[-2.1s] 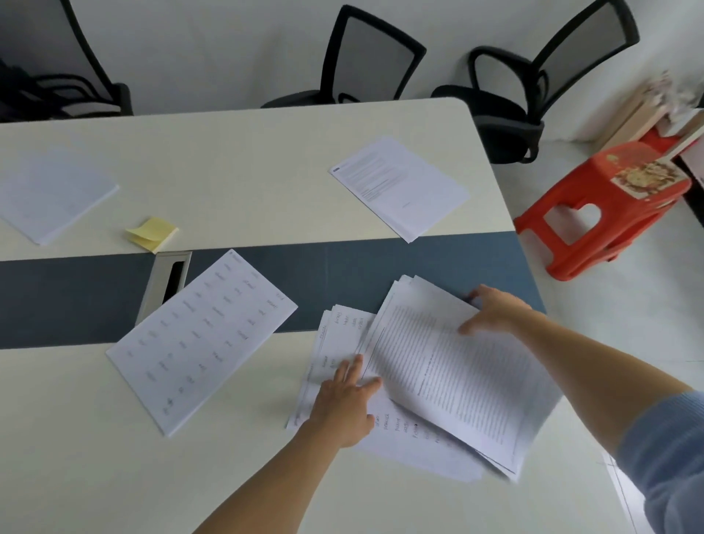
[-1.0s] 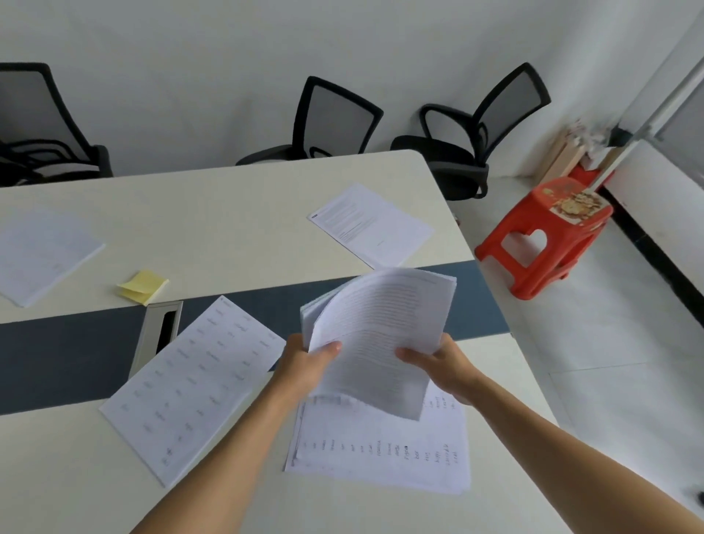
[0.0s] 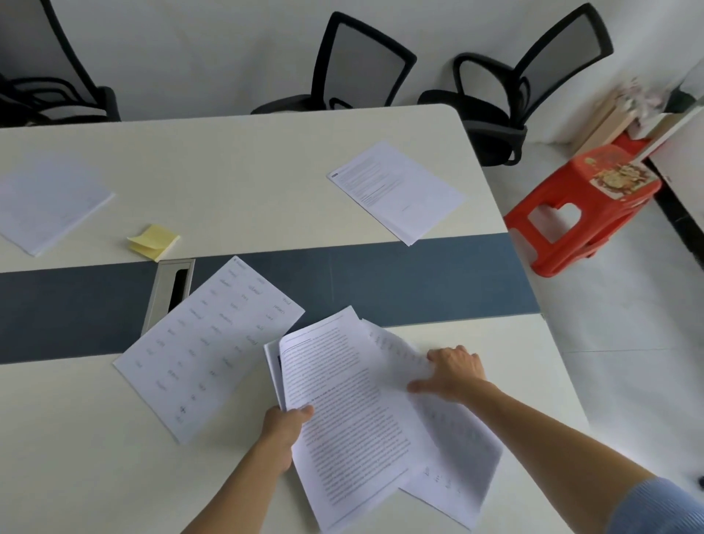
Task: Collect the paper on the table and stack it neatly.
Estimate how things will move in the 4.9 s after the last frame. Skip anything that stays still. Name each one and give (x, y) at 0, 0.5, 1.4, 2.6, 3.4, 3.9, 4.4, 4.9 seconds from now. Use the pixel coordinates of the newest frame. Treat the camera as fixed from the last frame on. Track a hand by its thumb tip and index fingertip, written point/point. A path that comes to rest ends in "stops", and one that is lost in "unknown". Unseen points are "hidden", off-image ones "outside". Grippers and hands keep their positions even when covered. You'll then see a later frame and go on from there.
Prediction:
densely printed paper sheets: (347, 418) (351, 423) (324, 438) hidden hidden hidden hidden hidden
handwritten word list sheets: (440, 429) (449, 449) (460, 419) (396, 302) (371, 288) (358, 300) (360, 303) (343, 317)
printed letterhead sheet: (396, 193) (396, 193) (396, 193) (396, 193) (396, 193) (396, 193) (381, 158) (388, 236)
left hand: (313, 412)/(307, 415) (314, 416)/(311, 417) (289, 425)/(289, 414) (351, 309)/(360, 278) (338, 296)/(335, 289) (329, 302)/(330, 296) (329, 303)/(331, 297) (310, 266)/(330, 283)
right hand: (406, 384)/(429, 366) (403, 396)/(419, 378) (465, 361)/(467, 365) (430, 310)/(412, 284) (404, 304)/(402, 306) (421, 203)/(444, 183) (423, 216)/(445, 208) (417, 301)/(416, 304)

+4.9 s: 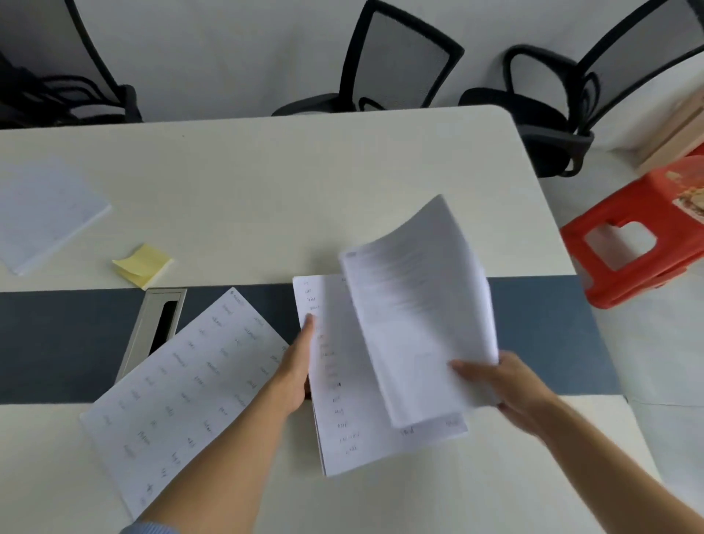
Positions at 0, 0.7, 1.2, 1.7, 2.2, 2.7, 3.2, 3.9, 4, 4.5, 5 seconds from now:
printed letterhead sheet: (420, 314) (355, 526) hidden outside outside outside outside hidden hidden hidden hidden
handwritten three-column word sheet: (181, 396) (181, 396) (181, 396) (181, 396) (181, 396) (196, 377) (194, 316) (9, 468) outside outside outside
left hand: (316, 313)/(341, 334) (341, 394)/(348, 376) (225, 495)/(239, 426) (224, 494)/(223, 455) (54, 437)/(73, 411) (85, 417)/(98, 400) (73, 412)/(95, 409) (27, 444)/(61, 413) outside/(22, 425) outside outside
right hand: (454, 375)/(451, 373) (439, 436)/(459, 401) (358, 511)/(346, 450) (330, 494)/(329, 478) (237, 441)/(245, 446) (204, 412)/(210, 427) (256, 333)/(253, 340) (102, 422)/(146, 394) (73, 432)/(119, 401) (16, 528)/(20, 489) outside

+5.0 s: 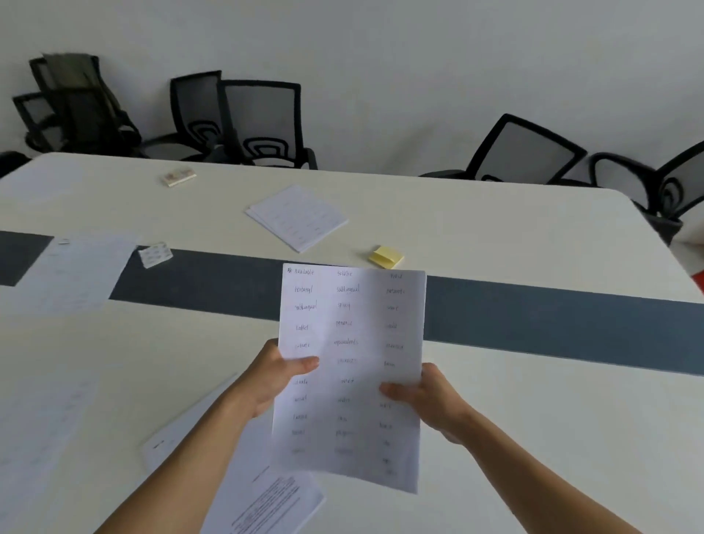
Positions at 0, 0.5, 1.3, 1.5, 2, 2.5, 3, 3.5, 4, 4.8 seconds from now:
handwritten three-column word sheet: (350, 372) (108, 457) (68, 459) (63, 458) (39, 472) hidden hidden hidden hidden hidden
printed sheet with short paragraph: (251, 479) (251, 479) outside outside (220, 383) (136, 472) (31, 455) (63, 391) (24, 397) outside
handwritten word list sheet: (33, 440) (33, 440) (33, 440) (33, 440) (33, 440) (33, 440) (33, 440) (33, 440) (33, 440) (24, 472)
left hand: (319, 363)/(325, 344) (112, 449)/(118, 432) (117, 458)/(119, 448) (116, 458)/(120, 450) (120, 444)/(129, 444) (119, 433)/(125, 442) (67, 427)/(101, 408) (52, 403)/(55, 372) (17, 390)/(26, 374) outside
right hand: (384, 389)/(378, 386) (275, 458)/(304, 426) (214, 482)/(227, 483) (203, 480)/(215, 479) (272, 373)/(267, 377) (192, 443)/(188, 442) (141, 429)/(173, 431) (124, 416)/(124, 403) (92, 393)/(95, 392) (19, 472)/(69, 465)

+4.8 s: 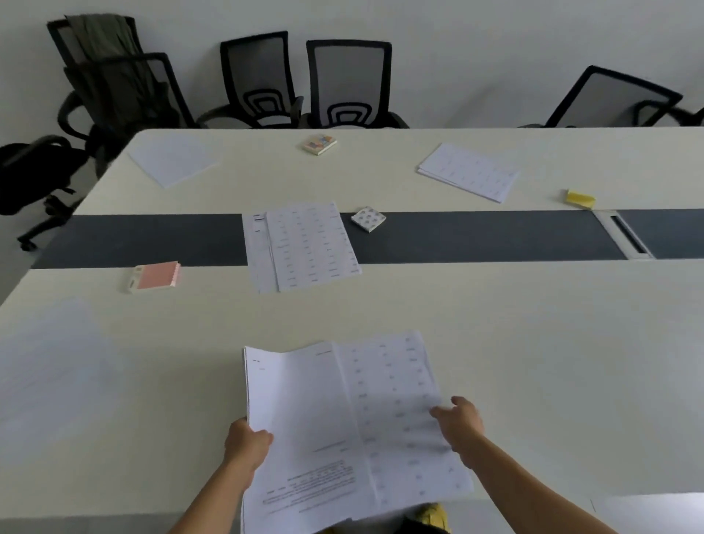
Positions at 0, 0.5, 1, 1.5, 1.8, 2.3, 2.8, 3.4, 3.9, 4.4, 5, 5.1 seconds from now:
printed sheet with short paragraph: (306, 435) (317, 440) (300, 452) hidden hidden hidden hidden hidden hidden hidden hidden hidden
handwritten word list sheet: (401, 418) (388, 408) (375, 370) (314, 449) (307, 444) (248, 372) (235, 341) (232, 332) stops
bundle of handwritten and printed sheets: (300, 247) (300, 247) (300, 247) (300, 247) (300, 247) (300, 247) (300, 247) (293, 244) (286, 241) (277, 242) (271, 241) (269, 240)
left hand: (268, 442)/(267, 434) (282, 448)/(277, 442) (279, 424)/(277, 432) (266, 408)/(277, 425) (273, 425)/(277, 423) (215, 356)/(217, 352) (201, 329)/(201, 330) stops
right hand: (433, 411)/(452, 402) (389, 420)/(394, 420) (401, 358)/(401, 351) (334, 436)/(347, 434) (330, 428)/(353, 416) (338, 331)/(354, 329) (326, 247)/(356, 242) (304, 252)/(338, 241) (296, 247)/(330, 240) (293, 243)/(313, 251) (286, 234)/(301, 245) (282, 240)/(296, 244)

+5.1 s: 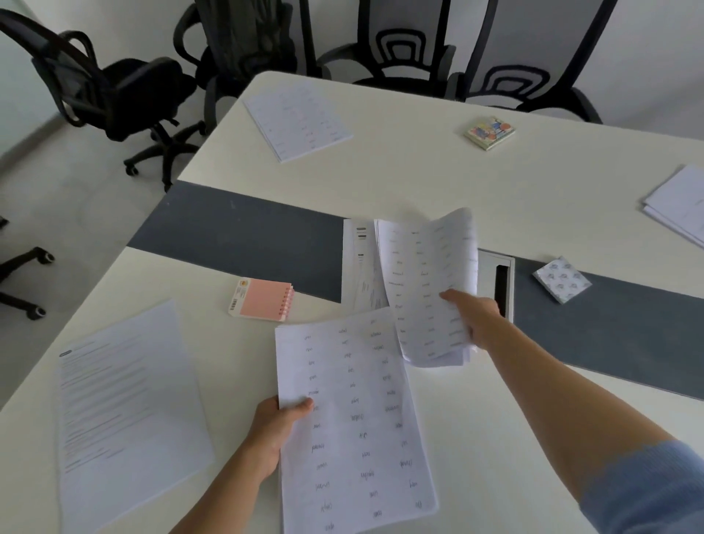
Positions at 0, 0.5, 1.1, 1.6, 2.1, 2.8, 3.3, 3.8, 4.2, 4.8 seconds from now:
handwritten word list sheet: (352, 422) (353, 449) outside hidden hidden hidden hidden hidden hidden hidden
bundle of handwritten and printed sheets: (420, 290) (482, 300) (444, 448) (383, 490) (450, 490) (503, 496) (513, 476) (621, 471) (641, 425) (628, 393)
sparsely handwritten paper sheets: (680, 204) (680, 204) (680, 204) (680, 204) (680, 204) (680, 204) (680, 204) (680, 204) (680, 204) (697, 230)
left hand: (314, 405)/(313, 399) (315, 424)/(317, 413) (317, 414)/(345, 426) (364, 485)/(354, 467) (430, 529)/(446, 459) (434, 457)/(433, 434) (453, 475)/(456, 427) (576, 429)/(580, 409) (615, 392)/(605, 379) (607, 373)/(592, 361)
right hand: (439, 295)/(456, 305) (511, 336)/(520, 329) (495, 515)/(487, 484) (444, 515)/(455, 486) (507, 516)/(449, 470) (549, 526)/(565, 496) (541, 509)/(560, 473) (665, 474)/(660, 460) outside outside

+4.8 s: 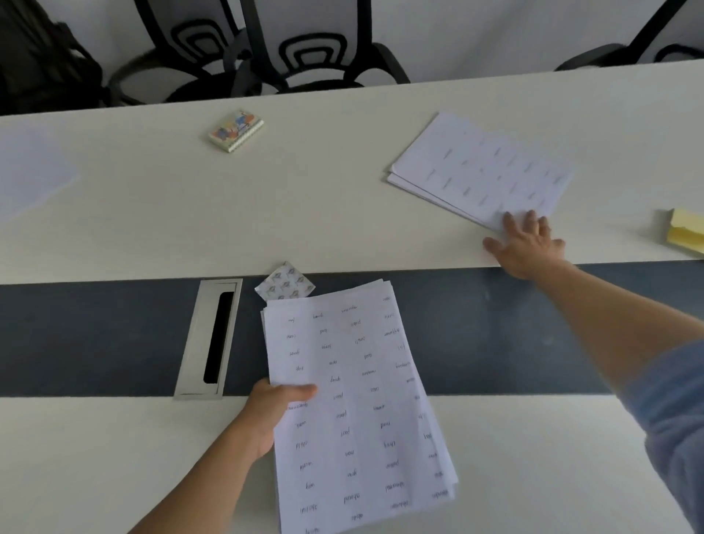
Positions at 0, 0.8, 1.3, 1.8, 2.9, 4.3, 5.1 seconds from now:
bundle of handwritten and printed sheets: (352, 407) (353, 411) (354, 410) (356, 432) hidden hidden hidden
sparsely handwritten paper sheets: (480, 176) (507, 309) (495, 307) (523, 266) outside outside outside
left hand: (319, 394)/(318, 379) (323, 407)/(318, 391) (323, 404)/(319, 390) (323, 420)/(320, 404) outside/(283, 517) outside outside
right hand: (487, 240)/(507, 215) (562, 327)/(593, 308) (534, 334)/(563, 330) (564, 317)/(562, 312) outside outside outside

